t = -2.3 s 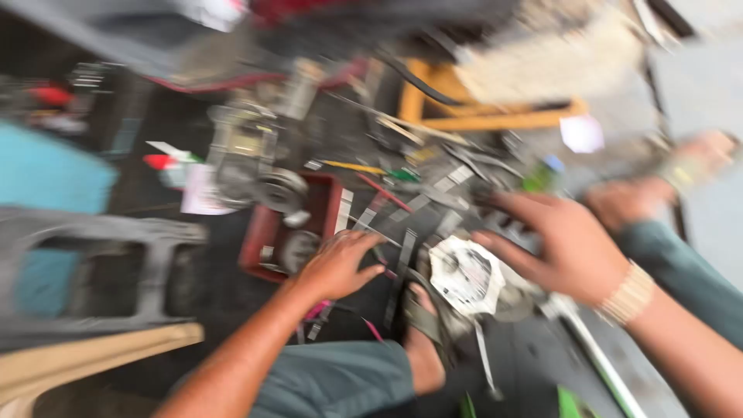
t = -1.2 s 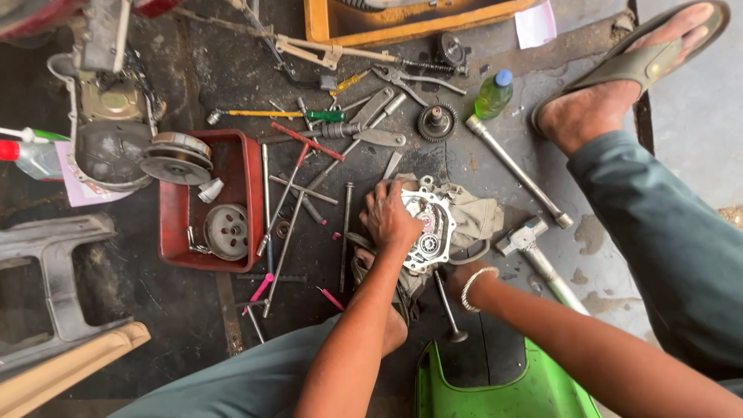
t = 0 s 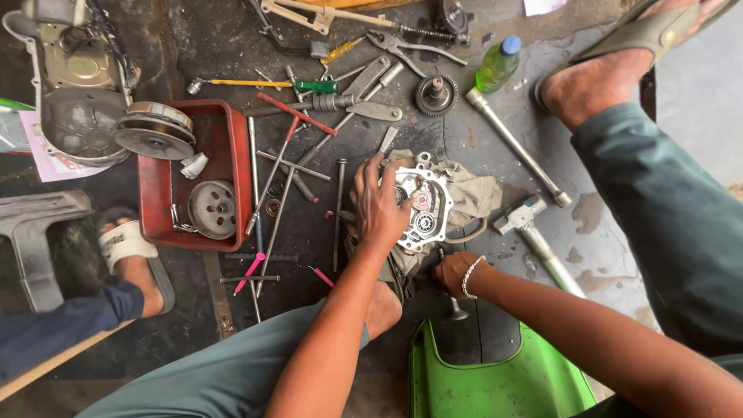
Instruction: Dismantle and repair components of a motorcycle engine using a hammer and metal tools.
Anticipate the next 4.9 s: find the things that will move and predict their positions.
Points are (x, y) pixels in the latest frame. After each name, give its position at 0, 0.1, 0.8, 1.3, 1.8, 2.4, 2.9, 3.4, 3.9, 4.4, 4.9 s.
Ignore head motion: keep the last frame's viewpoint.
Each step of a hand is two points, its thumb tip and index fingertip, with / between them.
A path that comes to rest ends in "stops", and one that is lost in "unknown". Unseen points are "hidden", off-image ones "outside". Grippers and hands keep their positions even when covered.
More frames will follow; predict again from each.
steel hammer with metal handle: (548, 254) (548, 254) (548, 254) (548, 254) (548, 254) (548, 254) (548, 254) (532, 236) (531, 245) (534, 230) (539, 223)
steel engine valve: (452, 290) (465, 293) (471, 264) stops
left hand: (413, 205)/(397, 163) (407, 205)/(396, 181) (321, 231)/(310, 222) (318, 215)/(311, 207) (311, 204)/(307, 211) (369, 181)/(363, 176) (418, 196)/(417, 193) (420, 195)/(422, 190) (416, 184)/(415, 188) (405, 191)/(405, 197) (418, 196)/(389, 147)
right hand: (445, 292)/(442, 278) (454, 288)/(450, 273) (433, 207)/(435, 187) (430, 219)/(427, 197) (430, 216)/(423, 204) (443, 198)/(447, 188) (455, 244)/(453, 241) (493, 227)/(510, 209) (500, 219)/(513, 208) (511, 241)/(531, 221) (516, 215)/(533, 205)

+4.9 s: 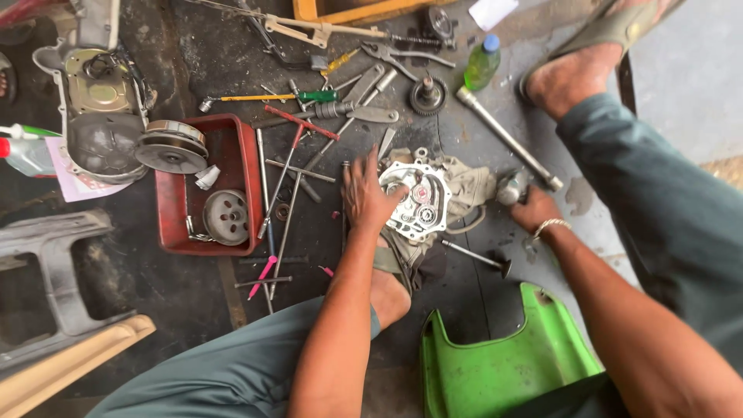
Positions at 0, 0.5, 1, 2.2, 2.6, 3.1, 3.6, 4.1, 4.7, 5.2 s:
steel hammer with metal handle: (525, 207) (429, 193) (420, 189) (415, 190) (413, 184) (417, 182) (410, 185) (456, 208) (519, 220) (513, 211)
left hand: (405, 190)/(373, 145) (406, 202)/(378, 151) (406, 202)/(380, 153) (404, 204)/(381, 154) (404, 201)/(379, 153) (404, 201)/(380, 152) (402, 199)/(378, 150) (403, 202)/(379, 153) (392, 201)/(377, 150) (228, 171)/(212, 126)
right hand: (506, 203)/(521, 192) (425, 194)/(444, 188) (423, 191)/(447, 183) (421, 192)/(446, 181) (422, 190)/(448, 174) (425, 185)/(446, 176) (423, 190)/(445, 178) (449, 175)/(471, 189) (494, 196)/(519, 205) (493, 191)/(521, 198)

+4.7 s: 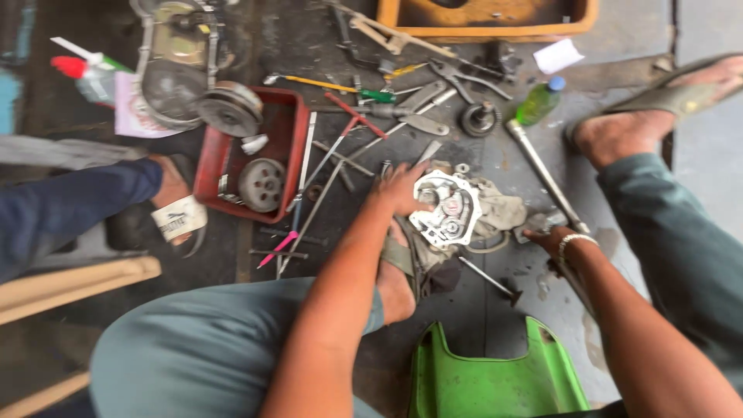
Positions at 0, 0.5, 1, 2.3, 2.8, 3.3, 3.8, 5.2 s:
steel hammer with metal handle: (560, 253) (553, 245) (562, 263) (540, 253) (575, 238) (560, 222) (548, 219) (539, 208)
red T-handle socket wrench: (327, 157) (327, 157) (328, 157) (392, 166) (396, 165) (398, 157) (392, 158) (392, 159)
left hand: (429, 212)/(426, 160) (296, 143)/(291, 98) (363, 122)/(341, 131) (470, 193)/(467, 177) (474, 187)/(473, 170) (476, 191)/(480, 174) (472, 193)/(475, 177) (468, 192)/(472, 176)
right hand: (523, 231)/(544, 245) (522, 226)/(546, 240) (521, 233)/(546, 248) (508, 216)/(530, 238) (533, 207)/(547, 208) (529, 192)/(552, 183) (520, 197)/(542, 180) (515, 191)/(534, 174)

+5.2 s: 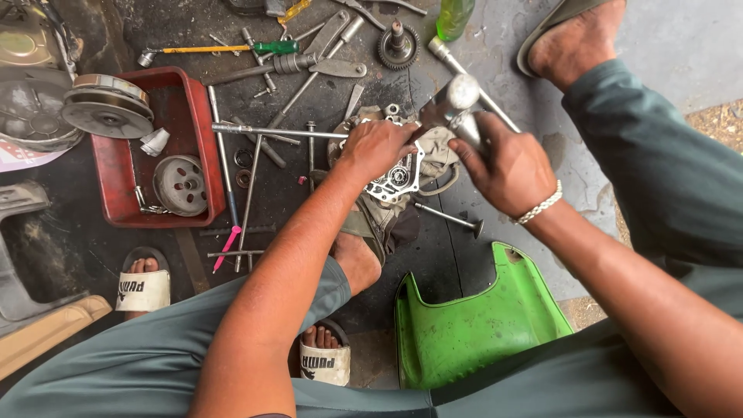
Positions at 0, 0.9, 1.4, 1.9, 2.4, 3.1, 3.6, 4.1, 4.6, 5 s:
steel hammer with metal handle: (488, 158) (519, 153) (500, 159) (479, 163) (473, 162) (512, 177) (496, 184) stops
red T-handle socket wrench: (319, 135) (320, 138) (317, 140) (316, 134) (317, 136) (310, 145) (324, 146) (371, 123) (315, 170) (313, 167)
left hand: (415, 150)/(414, 130) (419, 137)/(403, 129) (410, 150)/(404, 133) (412, 150)/(403, 143) (416, 152)/(414, 138) (407, 142)/(393, 131) (395, 151)/(417, 134) (410, 126)/(404, 124) (401, 133)/(390, 128) (397, 149)/(392, 135)
right hand: (456, 144)/(475, 118) (473, 127)/(497, 105) (457, 142)/(478, 117) (443, 152)/(463, 127) (445, 154)/(472, 138) (463, 141)/(486, 140) (481, 191)/(497, 180) stops

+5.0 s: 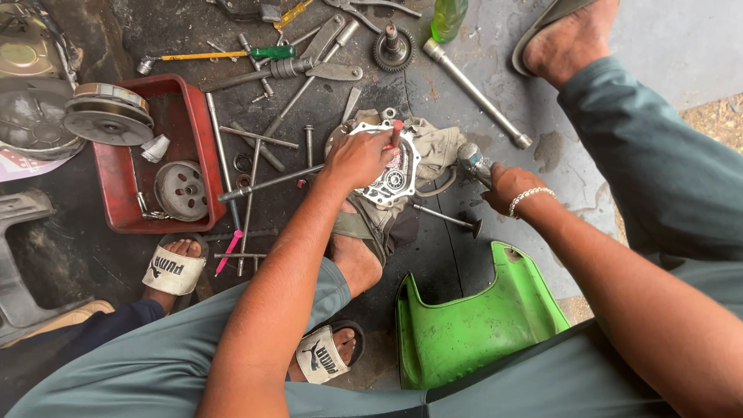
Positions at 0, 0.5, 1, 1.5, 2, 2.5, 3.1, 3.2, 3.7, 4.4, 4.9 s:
steel hammer with metal handle: (495, 187) (492, 189) (510, 174) (473, 172) (472, 169) (472, 174) (497, 150) (492, 153) (489, 151) (482, 149) (480, 150)
red T-handle socket wrench: (313, 170) (315, 158) (316, 154) (313, 153) (311, 153) (312, 147) (316, 134) (315, 139) (308, 158) stops
right hand: (483, 194)/(499, 180) (482, 196)/(496, 181) (477, 169)/(490, 140) (436, 164)/(463, 145) (439, 161)/(467, 148) (440, 163)/(472, 151) (455, 136)/(484, 134) (449, 140)/(485, 145) (449, 141)/(485, 146) stops

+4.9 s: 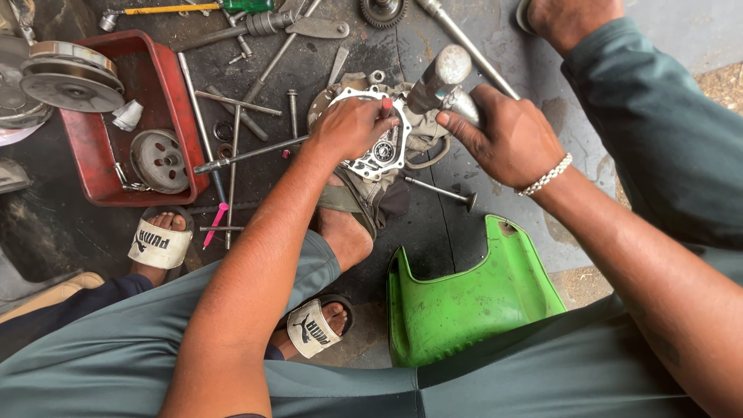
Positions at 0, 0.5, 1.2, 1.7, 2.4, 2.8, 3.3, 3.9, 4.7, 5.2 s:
steel hammer with metal handle: (481, 130) (480, 129) (464, 136) (483, 137) (474, 132) (501, 132) (477, 127) (484, 131) (496, 140) (489, 134)
red T-handle socket wrench: (297, 140) (296, 144) (297, 138) (297, 138) (289, 127) stops
right hand: (440, 120)/(483, 123) (438, 121)/(483, 121) (423, 127)/(454, 120) (432, 129)/(462, 116) (425, 120)/(456, 112) (445, 102)/(474, 108) (427, 111)/(466, 114) (433, 121)/(471, 118) (443, 119)/(472, 111) (444, 117)/(485, 125)

